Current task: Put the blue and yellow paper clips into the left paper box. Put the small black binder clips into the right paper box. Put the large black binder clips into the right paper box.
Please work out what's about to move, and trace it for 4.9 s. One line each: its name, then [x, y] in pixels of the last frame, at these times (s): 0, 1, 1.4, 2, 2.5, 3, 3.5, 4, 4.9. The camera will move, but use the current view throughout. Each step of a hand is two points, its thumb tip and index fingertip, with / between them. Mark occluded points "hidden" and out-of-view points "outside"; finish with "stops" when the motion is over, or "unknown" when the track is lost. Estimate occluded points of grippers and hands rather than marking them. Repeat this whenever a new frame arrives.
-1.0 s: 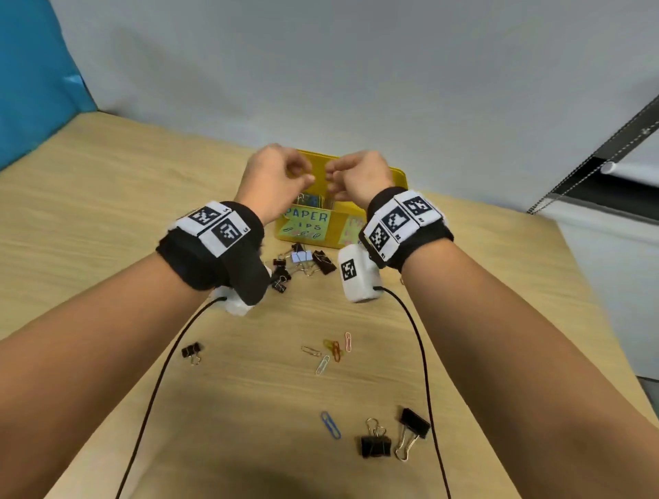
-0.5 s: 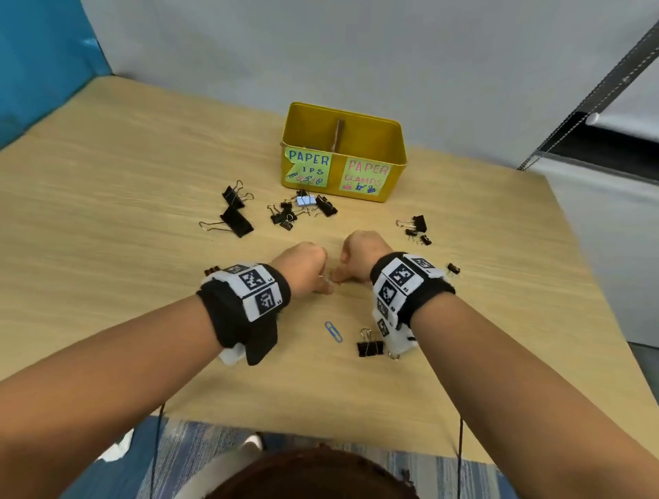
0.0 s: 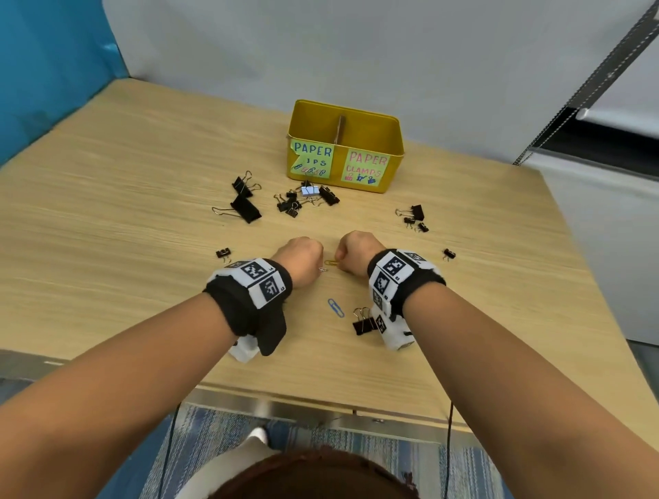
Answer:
blue paper clip: [336, 308] [331, 311] [314, 217] hidden hidden hidden hidden hidden hidden
yellow paper clips: [332, 262] [334, 266] [352, 196] hidden hidden hidden hidden hidden hidden
black binder clip: [405, 310] [405, 310] [405, 310] [405, 310] [405, 310] [428, 291] hidden hidden [385, 138]
black binder clip: [417, 212] [417, 212] [417, 212] [417, 212] [417, 212] [417, 212] [417, 217] [403, 214] hidden
left hand: [317, 266]/[320, 265] [329, 307]/[331, 303] [309, 224]/[312, 220] [307, 111]/[305, 112] [378, 316]/[377, 287] [383, 247]/[383, 245] [412, 232]/[422, 208] [400, 216]/[402, 209] [376, 129]/[369, 114]
right hand: [342, 258]/[337, 258] [346, 259]/[340, 260] [357, 206]/[354, 207] [321, 108]/[318, 113] [393, 287]/[396, 274] [433, 266]/[430, 266] [412, 297]/[424, 282] [458, 227]/[461, 237] [379, 113]/[376, 128]

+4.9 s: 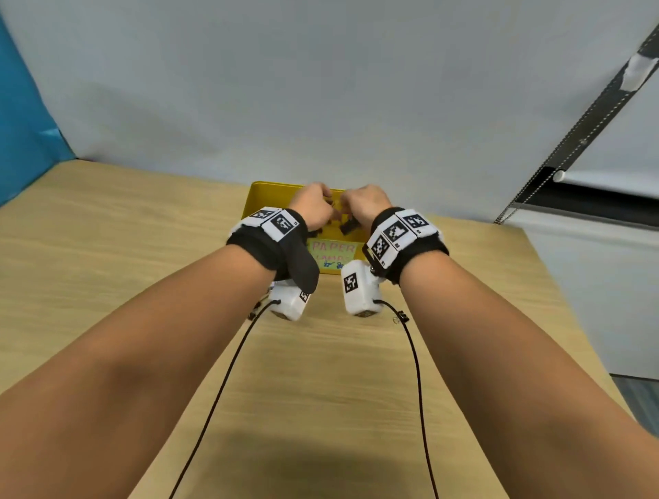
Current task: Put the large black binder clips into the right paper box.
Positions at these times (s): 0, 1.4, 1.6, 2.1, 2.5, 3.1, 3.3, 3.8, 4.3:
large black binder clip: hidden [167, 334] [178, 334] [231, 282] [334, 204] hidden hidden hidden hidden
black binder clip: [190, 288] [190, 288] [190, 288] [196, 289] [200, 291] [207, 293] [227, 304] [257, 304] hidden
light blue binder clip: [269, 282] [269, 282] [269, 282] [269, 282] [268, 288] [267, 298] [267, 301] [306, 295] [328, 196]
black binder clip: hidden hidden [283, 283] [320, 217] hidden hidden hidden hidden hidden
left hand: [339, 213]/[332, 194] [160, 347]/[177, 304] [167, 340]/[198, 322] [236, 302]/[241, 276] [342, 217]/[337, 185] [211, 307]/[219, 273] [226, 314]/[234, 289] [259, 317]/[267, 287] [329, 235]/[316, 190]
right hand: [341, 198]/[338, 215] [254, 294]/[287, 276] [281, 295]/[284, 274] [323, 225]/[318, 202] [360, 232]/[347, 220] [237, 327]/[236, 280] [263, 314]/[251, 298] [321, 310]/[306, 285] [349, 203]/[331, 184]

